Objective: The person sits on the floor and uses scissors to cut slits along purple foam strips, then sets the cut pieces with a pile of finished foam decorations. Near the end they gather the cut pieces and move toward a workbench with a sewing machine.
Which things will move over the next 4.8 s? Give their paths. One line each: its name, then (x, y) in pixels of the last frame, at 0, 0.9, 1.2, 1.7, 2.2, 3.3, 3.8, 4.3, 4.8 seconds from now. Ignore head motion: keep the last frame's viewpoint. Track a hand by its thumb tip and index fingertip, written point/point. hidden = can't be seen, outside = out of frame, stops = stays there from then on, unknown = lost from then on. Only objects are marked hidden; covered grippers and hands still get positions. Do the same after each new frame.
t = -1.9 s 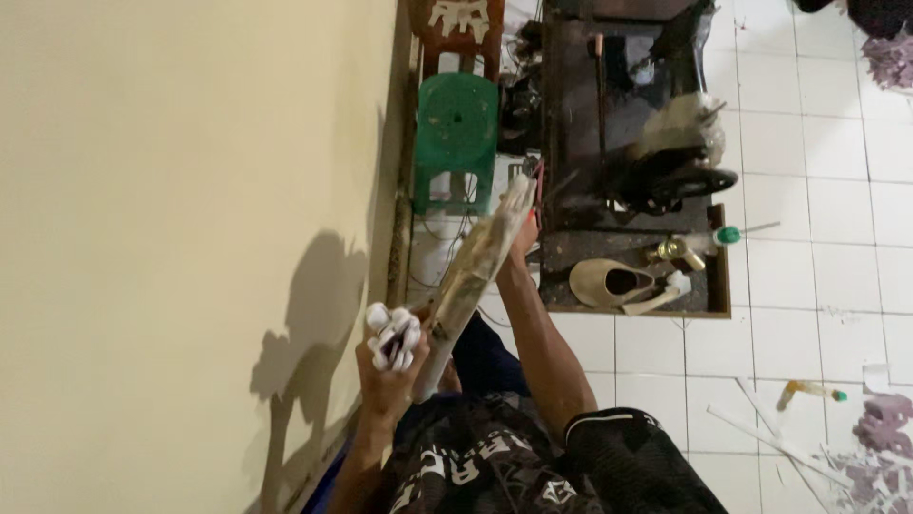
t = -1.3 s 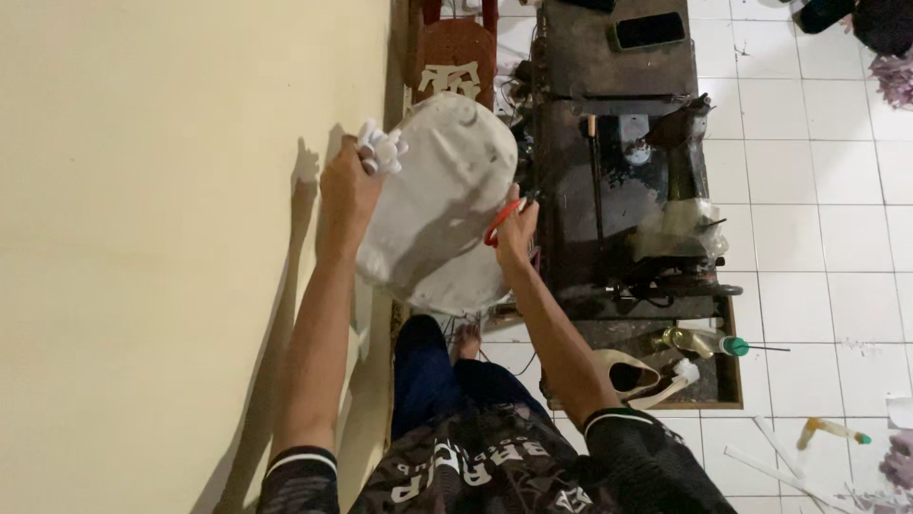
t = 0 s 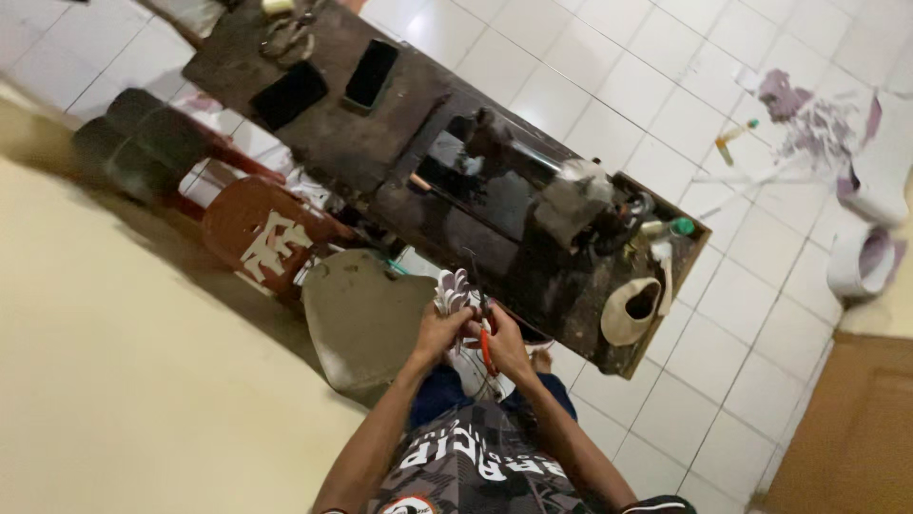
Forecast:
red-handled scissors: (485, 331) (670, 372) (704, 382) (741, 342) (854, 238) outside outside outside outside
bundle of purple and white foam strips: (452, 293) (626, 316) (661, 282) (718, 298) (841, 192) outside outside outside outside
beige shoe upper: (632, 308) (626, 301) (659, 272) (670, 257) (670, 257) hidden hidden hidden hidden
left hand: (475, 300)/(476, 293) (638, 317)/(622, 305) (657, 277)/(654, 269) (745, 307)/(729, 319) (864, 207)/(857, 203) outside outside outside outside
right hand: (464, 317)/(465, 307) (655, 371)/(652, 369) (690, 378)/(684, 376) (733, 335)/(718, 333) (839, 235)/(834, 231) outside outside outside outside/(901, 50)

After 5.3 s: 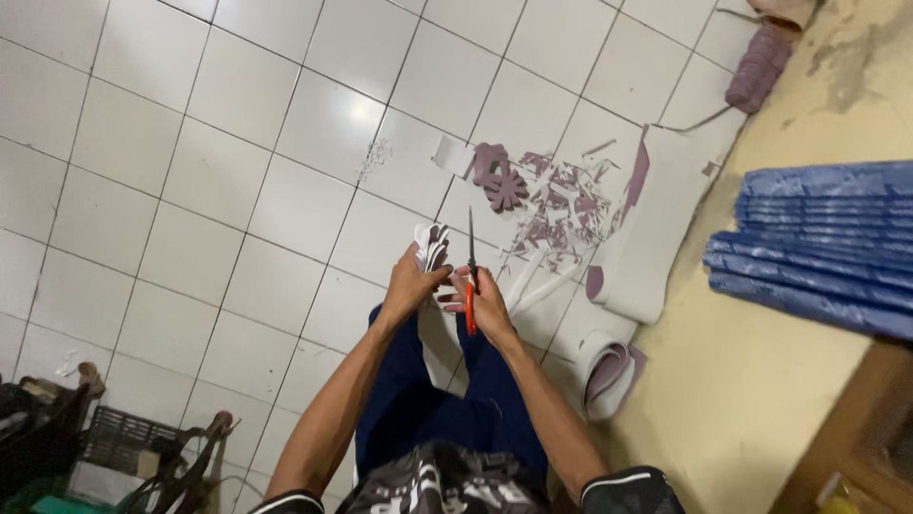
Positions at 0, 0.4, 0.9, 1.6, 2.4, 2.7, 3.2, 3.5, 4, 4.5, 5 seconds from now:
red-handled scissors: (472, 276) (480, 217) (518, 176) (491, 176) (470, 157) (477, 165) (563, 282) (519, 206) (483, 164) (460, 186) (414, 295)
bundle of purple and white foam strips: (432, 250) (433, 198) (463, 166) (477, 165) (395, 169) (399, 171) (447, 177) (440, 172) (443, 169) (398, 197) (316, 326)
stack of purple foam cutouts: (488, 161) (488, 161) (488, 161) (494, 161) (416, 154) (422, 159) (473, 175) (466, 166) (467, 148) (435, 172) (368, 295)
small white foam sheet: (452, 154) (452, 154) (452, 154) (452, 154) (452, 154) (461, 186) (527, 283) (527, 283) hidden hidden hidden
left hand: (450, 266)/(436, 252) (450, 208)/(443, 206) (483, 175)/(476, 179) (496, 166)/(479, 170) (415, 171)/(412, 169) (419, 174)/(416, 169) (465, 189)/(464, 182) (461, 183)/(458, 185) (462, 181)/(458, 185) (429, 210)/(428, 221) (357, 342)/(359, 347)
right hand: (459, 278)/(458, 273) (462, 202)/(466, 206) (501, 169)/(514, 170) (486, 180)/(489, 172) (457, 160)/(468, 159) (472, 170)/(475, 162) (554, 287)/(565, 278) (501, 212)/(513, 200) (459, 172)/(473, 166) (435, 196)/(450, 191) (384, 311)/(401, 305)

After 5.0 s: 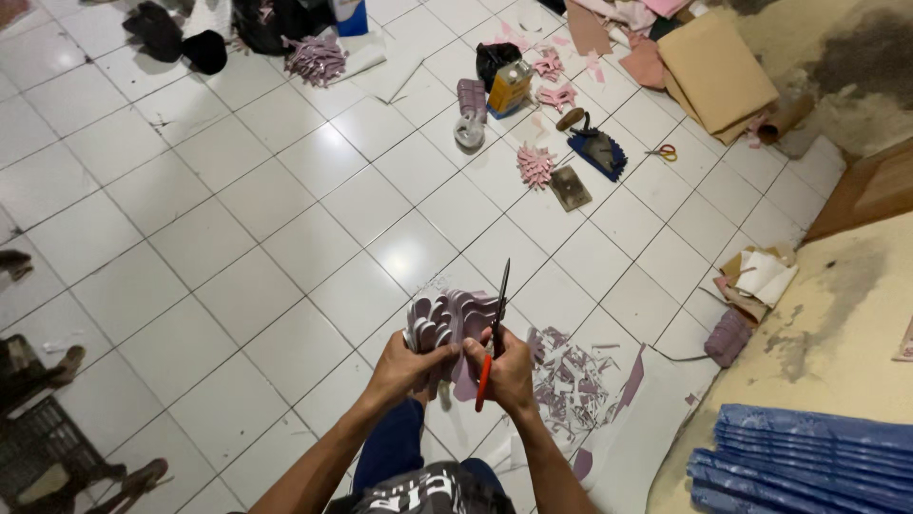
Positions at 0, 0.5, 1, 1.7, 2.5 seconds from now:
red-handled scissors: (495, 338) outside outside outside outside
bundle of purple and white foam strips: (428, 326) outside outside outside outside
stack of purple foam cutouts: (469, 321) (353, 513) outside outside outside
left hand: (454, 346)/(446, 357) outside outside outside outside
right hand: (470, 341)/(480, 345) outside outside outside outside

